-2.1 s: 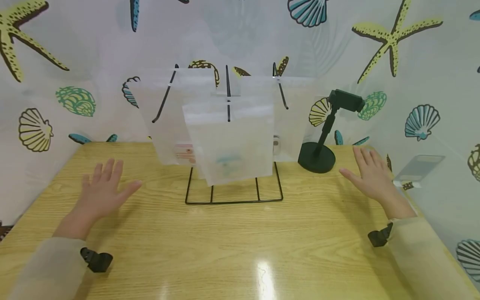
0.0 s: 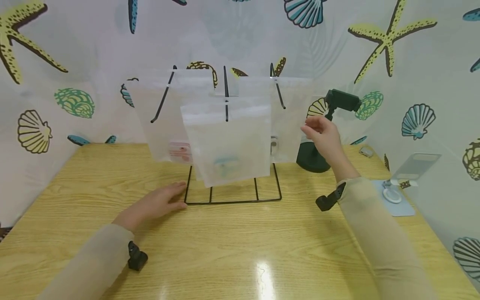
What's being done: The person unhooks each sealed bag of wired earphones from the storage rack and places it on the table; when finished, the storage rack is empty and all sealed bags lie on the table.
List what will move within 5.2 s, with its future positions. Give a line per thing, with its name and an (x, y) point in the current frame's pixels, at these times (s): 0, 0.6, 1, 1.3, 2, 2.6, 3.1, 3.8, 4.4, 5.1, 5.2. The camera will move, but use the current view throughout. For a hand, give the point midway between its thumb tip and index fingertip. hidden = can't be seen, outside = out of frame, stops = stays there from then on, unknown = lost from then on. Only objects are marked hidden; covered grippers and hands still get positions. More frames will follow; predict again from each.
sealed bag with black earphones: (280, 122) (280, 122) (280, 124) (281, 125) (283, 131) (286, 138) (292, 147) (302, 159) (316, 180) (338, 197) (339, 199)
right hand: (284, 126) (281, 129) (282, 130) (285, 131) (290, 138) (295, 147) (301, 155) (311, 164) (330, 183) (345, 190) (345, 190)

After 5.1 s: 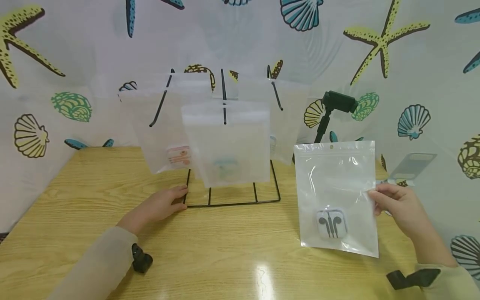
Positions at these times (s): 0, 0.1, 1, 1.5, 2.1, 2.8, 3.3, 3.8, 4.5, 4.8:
sealed bag with black earphones: (336, 197) (337, 199) (336, 218) stops
right hand: (343, 190) (343, 190) (334, 201) (330, 202) (332, 204) (329, 183) (309, 157) (291, 136) (277, 120) (276, 119)

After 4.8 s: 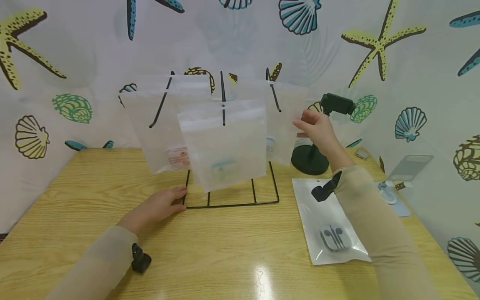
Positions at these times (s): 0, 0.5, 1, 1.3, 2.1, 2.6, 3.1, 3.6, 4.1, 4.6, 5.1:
sealed bag with light blue earphones: (277, 123) (277, 125) (277, 126) (277, 126) (279, 130) (281, 136) (285, 142) (291, 150) (298, 154) (306, 158) (330, 169)
right hand: (275, 120) (275, 122) (277, 122) (279, 121) (282, 122) (286, 127) (290, 134) (294, 140) (300, 145) (310, 149) (337, 157)

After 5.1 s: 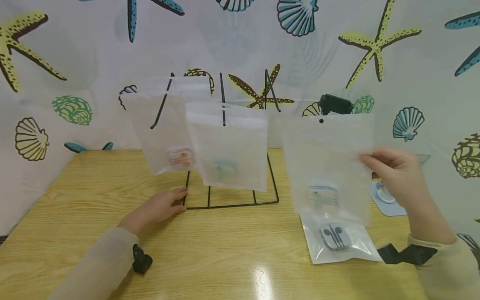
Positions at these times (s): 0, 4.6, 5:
sealed bag with light blue earphones: (329, 168) (407, 266) (407, 266)

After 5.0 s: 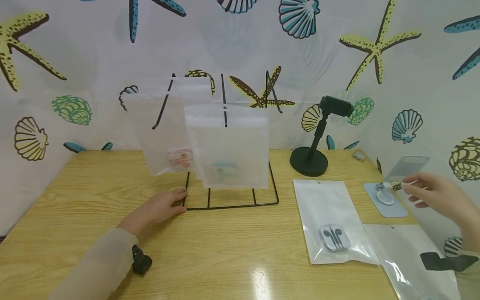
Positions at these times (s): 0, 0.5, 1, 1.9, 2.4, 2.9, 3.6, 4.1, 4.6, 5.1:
sealed bag with teal earphones: (229, 148) (229, 148) (229, 148) (229, 148) (228, 148) (232, 148) (233, 155) (234, 159) (234, 163) (234, 173)
right hand: (372, 181) (338, 162) (297, 153) (250, 145) (249, 146) (250, 145) (251, 150) (254, 154) (256, 157) (258, 166)

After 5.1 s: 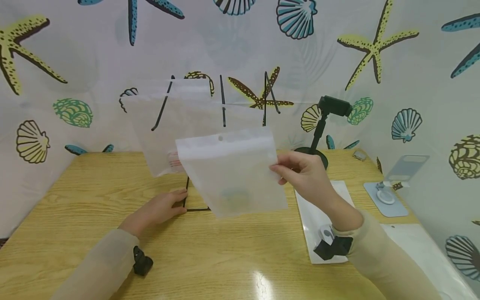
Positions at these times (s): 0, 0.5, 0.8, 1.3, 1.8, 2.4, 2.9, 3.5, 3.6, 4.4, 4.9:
sealed bag with teal earphones: (233, 173) (244, 200) (249, 223) (266, 242) (271, 257) stops
right hand: (257, 166) (267, 189) (271, 205) (279, 215) (281, 224) (278, 221) (278, 223) (280, 215) (279, 213) (261, 185) (257, 192)

